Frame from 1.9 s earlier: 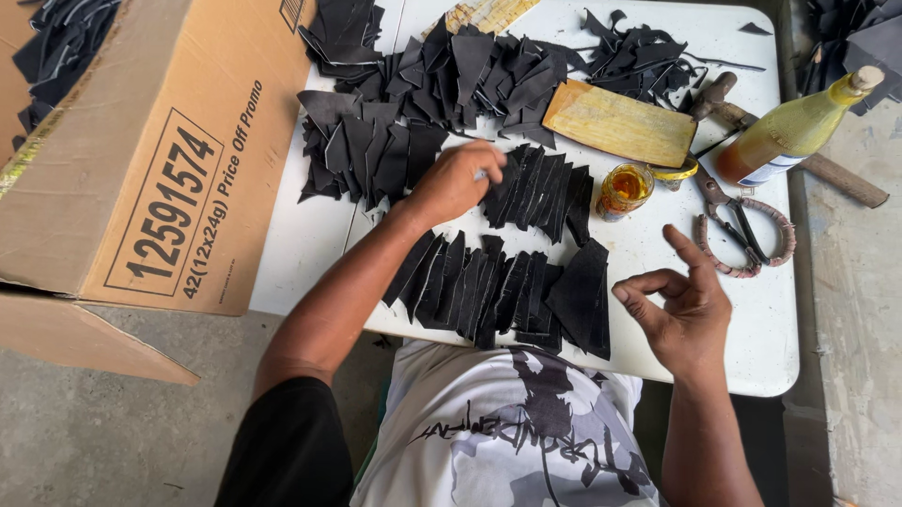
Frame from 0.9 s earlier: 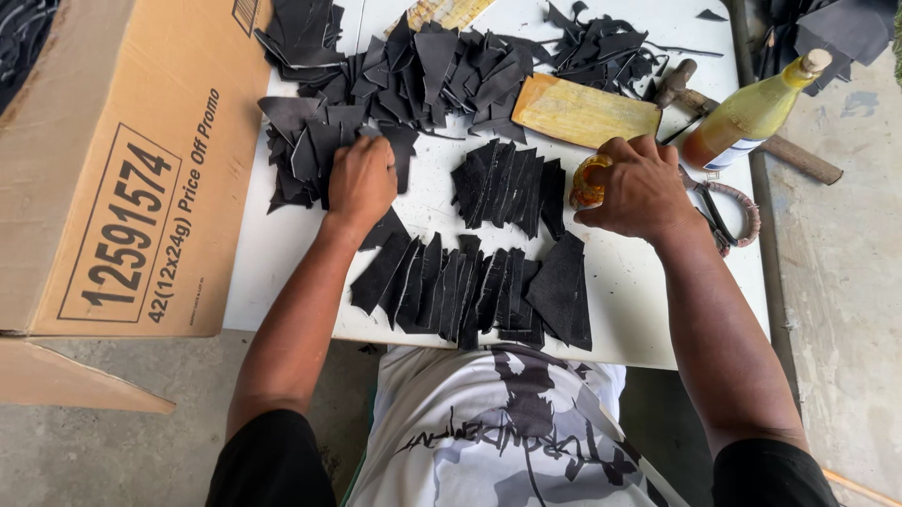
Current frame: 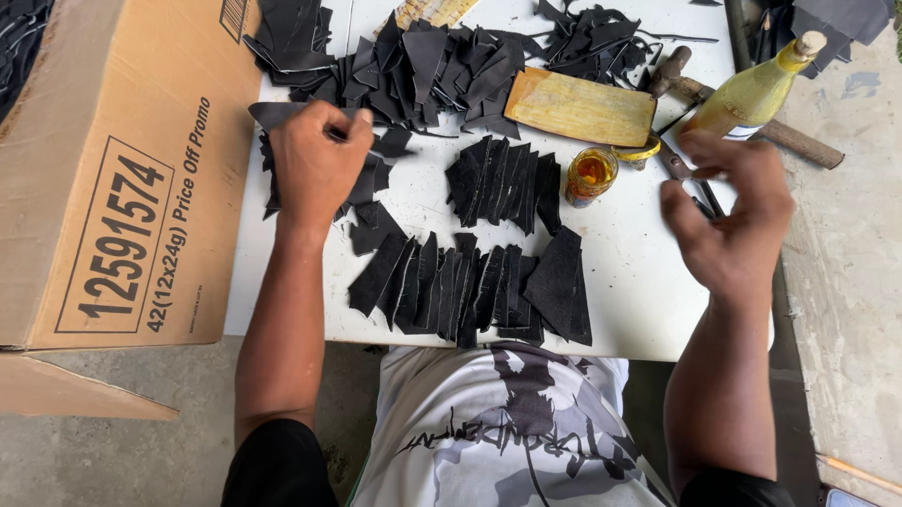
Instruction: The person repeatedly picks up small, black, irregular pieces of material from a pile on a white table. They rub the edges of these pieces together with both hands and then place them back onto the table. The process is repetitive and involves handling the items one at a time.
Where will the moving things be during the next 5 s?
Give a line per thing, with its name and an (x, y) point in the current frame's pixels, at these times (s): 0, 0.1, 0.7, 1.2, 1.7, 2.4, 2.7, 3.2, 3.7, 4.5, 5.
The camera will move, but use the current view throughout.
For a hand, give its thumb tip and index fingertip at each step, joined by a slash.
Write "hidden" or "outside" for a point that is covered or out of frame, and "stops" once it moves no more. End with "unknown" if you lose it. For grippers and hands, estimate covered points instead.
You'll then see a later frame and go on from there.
black leather piece, tapered: (361, 172) (412, 182) (525, 236) (519, 267) (513, 259) (522, 236) (529, 229) (531, 230) (521, 224) (515, 236) (524, 245)
left hand: (357, 122)/(348, 136) (402, 146)/(400, 134) (529, 224)/(532, 180) (521, 251)/(536, 205) (516, 241)/(533, 197) (508, 259)/(527, 197) (512, 266)/(536, 188) (514, 270)/(537, 188) (515, 265)/(527, 182) (524, 265)/(524, 196) (506, 267)/(528, 199)
right hand: (660, 187)/(687, 156) (669, 193)/(714, 148) (552, 256)/(594, 167) (576, 280)/(574, 205) (544, 314)/(543, 260) (526, 332)/(522, 281) (533, 330)/(530, 284) (538, 309)/(542, 265) (547, 357)/(535, 320) (543, 318)/(546, 256) (546, 319)/(523, 286)

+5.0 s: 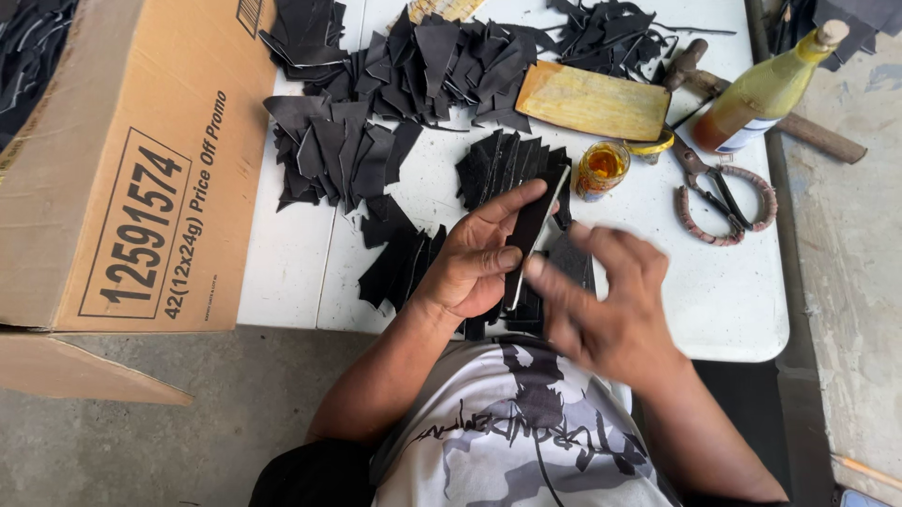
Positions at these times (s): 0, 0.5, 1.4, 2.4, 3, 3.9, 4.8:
black leather piece, tapered: (534, 232) (525, 256) (514, 241) (566, 266) stops
black leather piece, long with curved edge: hidden hidden hidden hidden (373, 142) (523, 246) (522, 249)
left hand: (516, 256)/(538, 188) (512, 280)/(545, 214) (514, 225)/(515, 197) (472, 219)/(485, 202) (381, 150)/(364, 150) (511, 229)/(533, 187) (517, 233)/(539, 185)
right hand: (556, 308)/(532, 274) (575, 279)/(553, 238) (600, 275)/(623, 218) (627, 217)/(637, 174) (583, 215)/(597, 175) (605, 278)/(580, 204) (551, 297)/(547, 241)

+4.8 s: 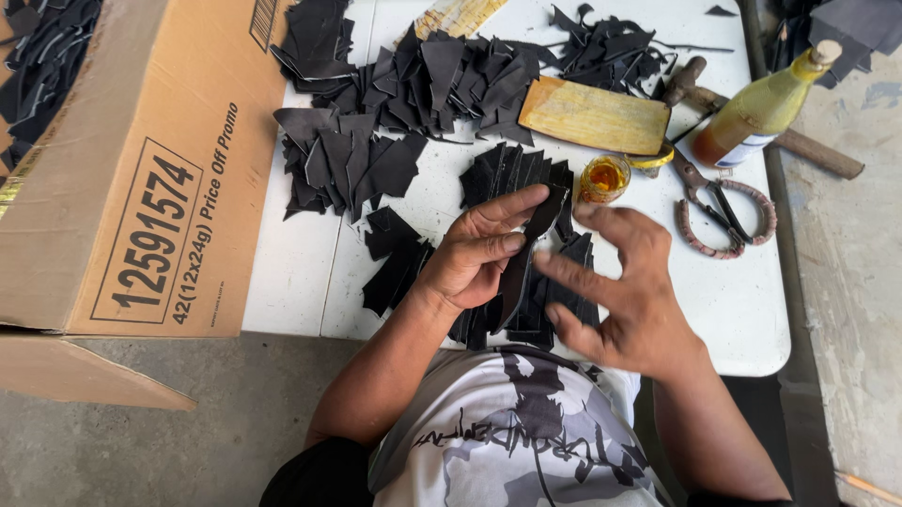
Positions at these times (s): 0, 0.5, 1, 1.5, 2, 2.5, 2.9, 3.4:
black leather piece, long with curved edge: (524, 256) (527, 241) (533, 231) (524, 206) (527, 210) (524, 209) (532, 218) (519, 213)
left hand: (519, 240)/(541, 193) (518, 229)/(528, 201) (531, 244)/(538, 207) (525, 247)/(529, 178) (515, 258)/(538, 177) (517, 260)/(534, 172) (517, 272)/(540, 189) (507, 258)/(527, 179)
right hand: (553, 305)/(549, 250) (550, 323)/(546, 281) (574, 313)/(558, 230) (551, 307)/(551, 252) (531, 324)/(529, 267) (529, 341)/(525, 305) (549, 318)/(553, 257) (529, 359)/(520, 320)

